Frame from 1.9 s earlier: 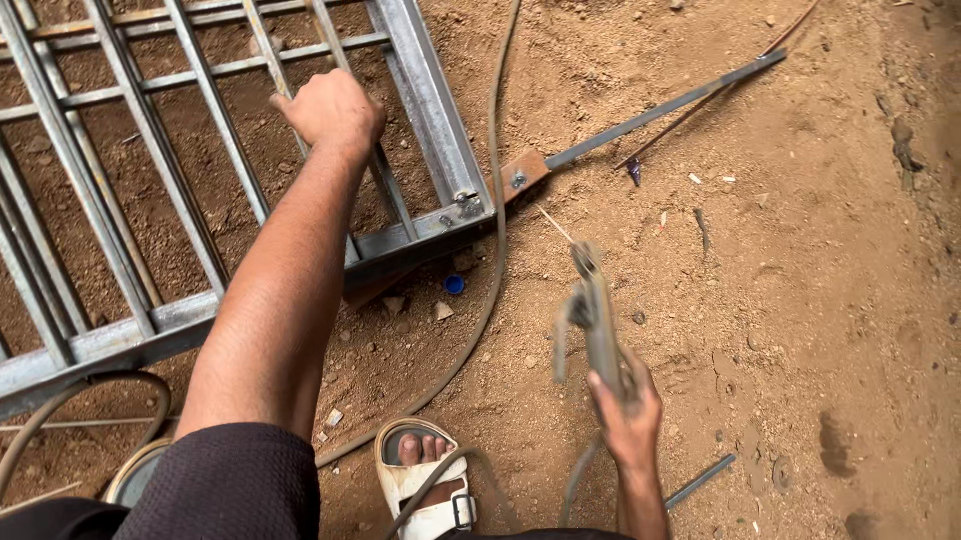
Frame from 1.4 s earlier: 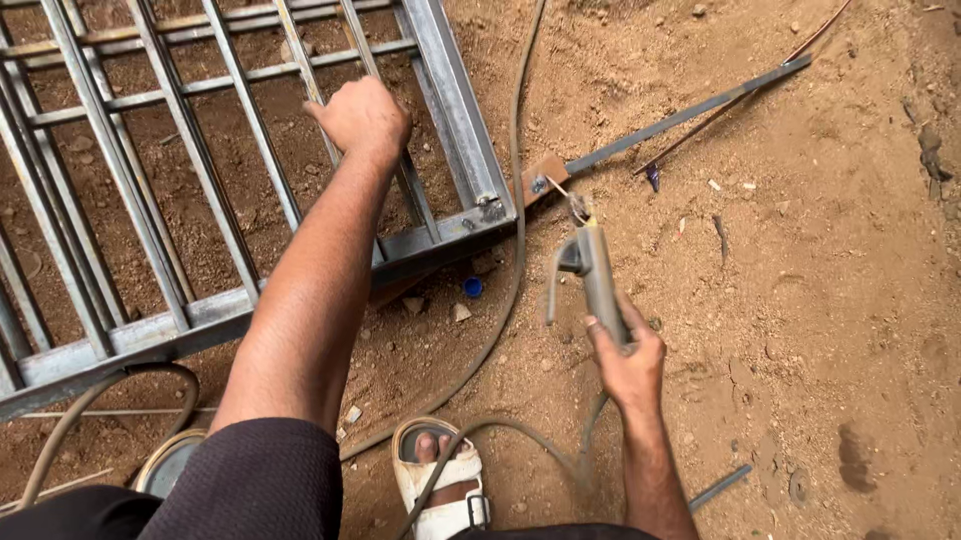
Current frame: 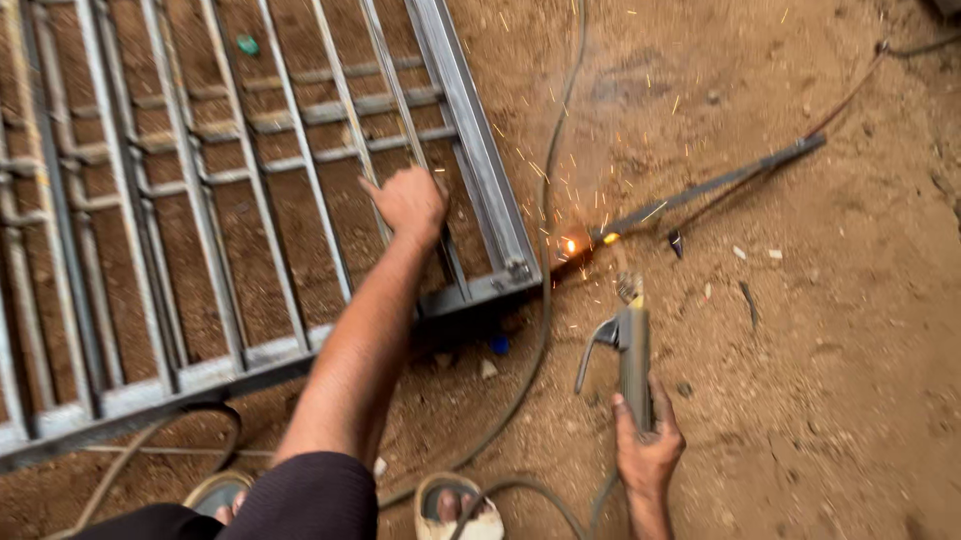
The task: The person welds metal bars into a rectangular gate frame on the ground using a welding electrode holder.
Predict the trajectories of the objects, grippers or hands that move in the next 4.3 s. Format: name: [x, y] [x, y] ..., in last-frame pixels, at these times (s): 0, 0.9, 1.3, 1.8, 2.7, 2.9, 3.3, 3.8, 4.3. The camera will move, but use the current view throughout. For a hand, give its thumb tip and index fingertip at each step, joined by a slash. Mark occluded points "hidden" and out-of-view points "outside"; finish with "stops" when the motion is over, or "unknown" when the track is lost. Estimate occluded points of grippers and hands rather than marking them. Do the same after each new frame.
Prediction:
welding electrode holder: [634, 360] [620, 334] [633, 319] [659, 356] [594, 328] [591, 338] [589, 341] [579, 340] [577, 337]
left hand: [432, 183]/[421, 193] [450, 177]/[433, 206] [452, 173]/[434, 200] [437, 145]/[422, 177] [421, 122]/[410, 157] [423, 122]/[408, 158] [424, 122]/[412, 154] [416, 112]/[403, 150] [414, 116]/[399, 153]
right hand: [621, 396]/[653, 373] [542, 282]/[539, 264] [610, 322]/[638, 301] [632, 393]/[687, 370] [608, 393]/[625, 353] [606, 397]/[620, 359] [605, 396]/[620, 357] [609, 394]/[610, 359] [606, 382]/[603, 349]

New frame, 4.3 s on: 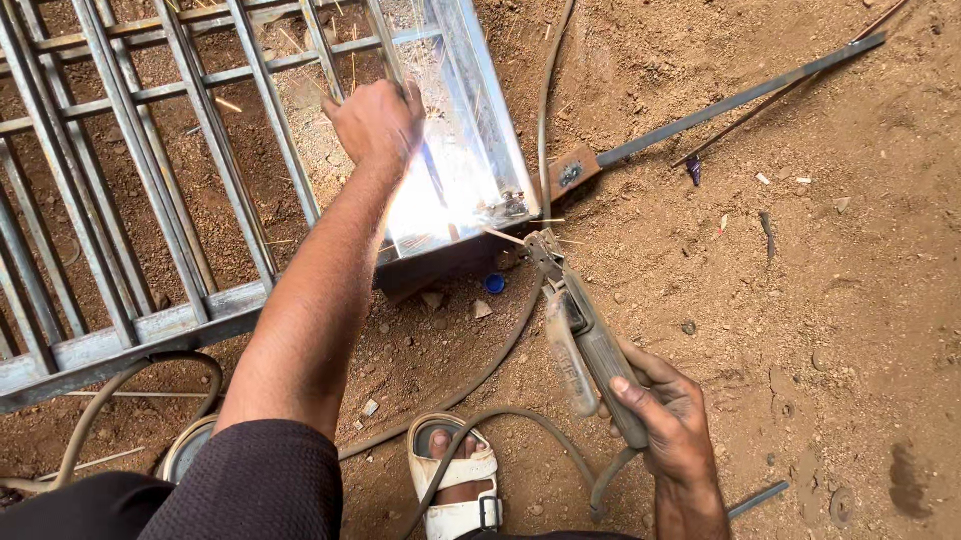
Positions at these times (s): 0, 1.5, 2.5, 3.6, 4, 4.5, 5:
welding electrode holder: [590, 339] [597, 322] [667, 360] [665, 355] [664, 363] [672, 366] [667, 374]
left hand: [408, 80]/[394, 123] [399, 86]/[391, 119] [406, 92]/[361, 65] [388, 106]/[376, 130] [387, 100]/[377, 132] [391, 97]/[383, 127] [399, 97]/[385, 122]
right hand: [621, 383]/[618, 345] [634, 365]/[627, 329] [641, 398]/[674, 386] [647, 392]/[680, 380] [647, 403]/[680, 391] [647, 399]/[692, 385] [681, 444]/[708, 393]

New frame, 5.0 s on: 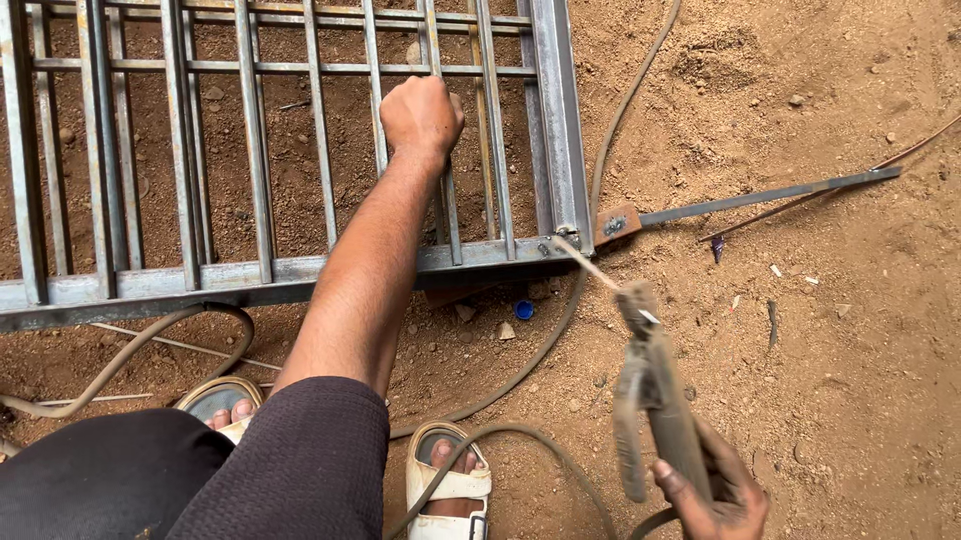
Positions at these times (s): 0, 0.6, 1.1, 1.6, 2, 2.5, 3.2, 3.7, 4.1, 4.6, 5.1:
welding electrode holder: [662, 397] [617, 370] [610, 368] [591, 362] [569, 357] [567, 356] [563, 351] [563, 344] [597, 277] [526, 240] [661, 309]
left hand: [450, 93]/[431, 114] [442, 91]/[426, 109] [431, 81]/[417, 102] [435, 85]/[423, 89] [433, 85]/[419, 91] [427, 81]/[418, 80] [425, 85]/[411, 88] [422, 81]/[411, 79] [350, 62]/[342, 58] [57, 49]/[29, 75] [385, 89]/[394, 68]
right hand: [665, 466]/[695, 422] [628, 442]/[654, 396] [619, 440]/[643, 394] [601, 429]/[624, 382] [583, 424]/[598, 377] [580, 420]/[590, 379] [585, 410]/[592, 371] [588, 404]/[597, 359] [596, 338]/[614, 289] [527, 326]/[558, 253] [668, 388]/[707, 329]

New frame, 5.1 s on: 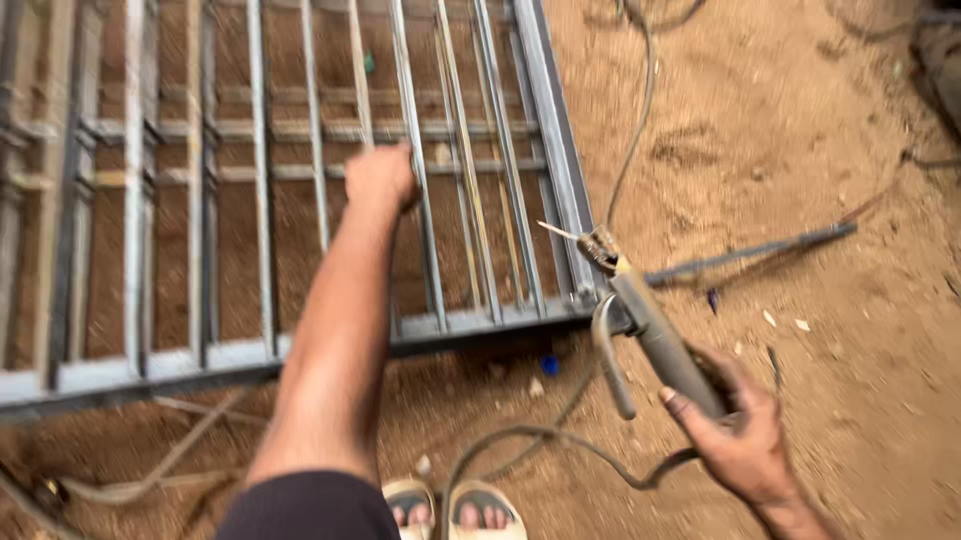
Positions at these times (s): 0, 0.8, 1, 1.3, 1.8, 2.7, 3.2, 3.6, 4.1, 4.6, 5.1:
welding electrode holder: [649, 327] [605, 319] [617, 324] [600, 359] [579, 354] [568, 364] [566, 357] [578, 348] [575, 347] [570, 353] [568, 357]
left hand: [396, 164]/[402, 147] [441, 159]/[424, 158] [439, 159]/[422, 156] [437, 159]/[421, 150] [431, 152]/[418, 157] [427, 154]/[415, 159] [425, 154]/[417, 166] [425, 153]/[414, 155] stops
right hand: [665, 391]/[686, 340] [616, 373]/[632, 333] [631, 379]/[644, 344] [619, 410]/[627, 375] [602, 408]/[605, 370] [593, 413]/[594, 376] [590, 406]/[590, 368] [600, 397]/[599, 364] [599, 396]/[600, 364] [597, 400]/[597, 367] [594, 403]/[595, 368]

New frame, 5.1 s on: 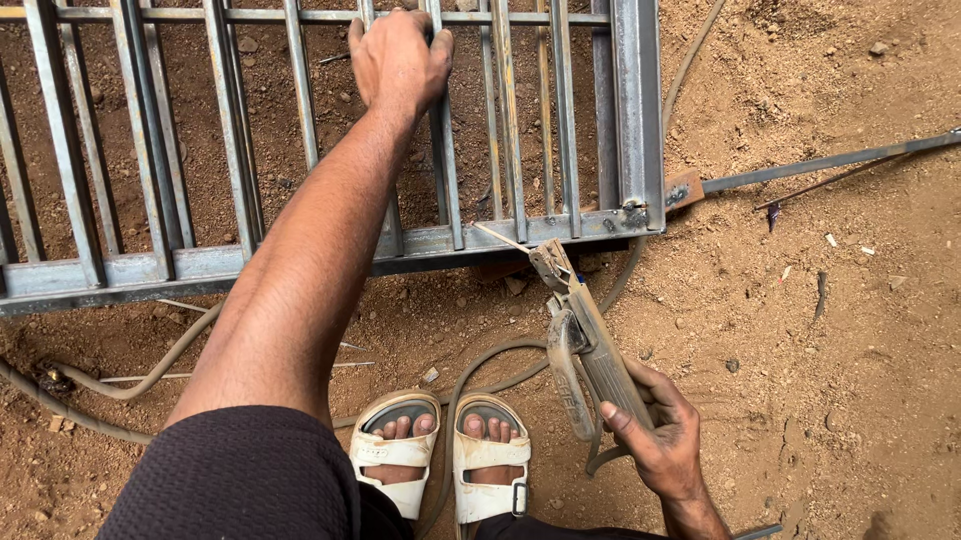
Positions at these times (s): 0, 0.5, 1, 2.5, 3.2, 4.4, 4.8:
welding electrode holder: [592, 343] [593, 344] [589, 346] [578, 337] [582, 332] [687, 136] [760, 194]
left hand: [440, 32]/[431, 35] [441, 32]/[433, 33] [441, 31]/[432, 31] [438, 29]/[427, 39] [434, 23]/[424, 33] [354, 26]/[339, 13] [488, 90]/[474, 67]
right hand: [612, 407]/[622, 362] [611, 409]/[622, 363] [610, 411]/[620, 365] [597, 404]/[603, 354] [609, 391]/[609, 345] [630, 170]/[662, 116] [651, 200]/[677, 134]

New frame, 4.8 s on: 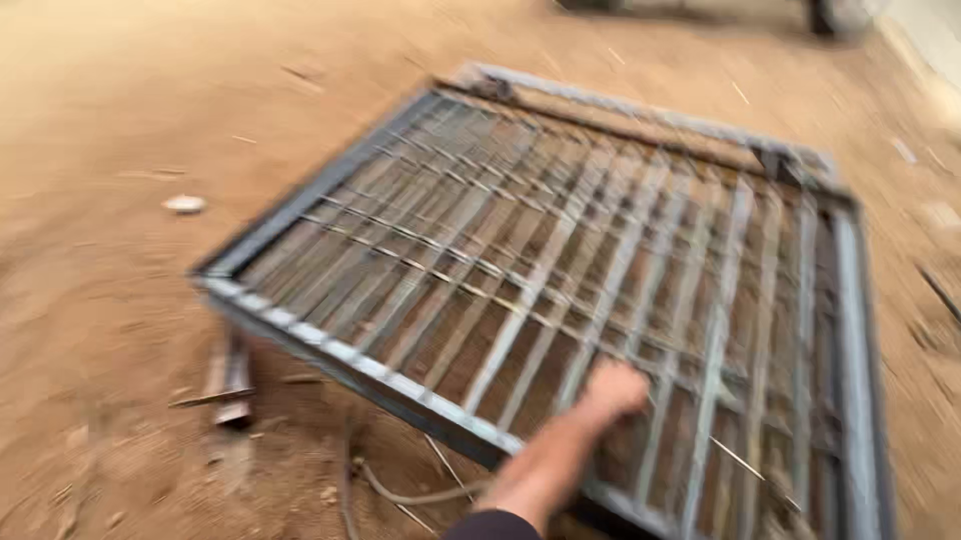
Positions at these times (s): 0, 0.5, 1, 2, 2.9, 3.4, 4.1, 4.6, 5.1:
welding electrode holder: [791, 517] [699, 533] outside outside [641, 538] [634, 527] [632, 527] stops
left hand: [628, 388]/[624, 377] [603, 333]/[591, 321] [625, 344]/[613, 343] [616, 347]/[611, 340] [613, 345]/[608, 347] stops
right hand: [706, 476]/[734, 452] outside outside outside outside outside outside stops

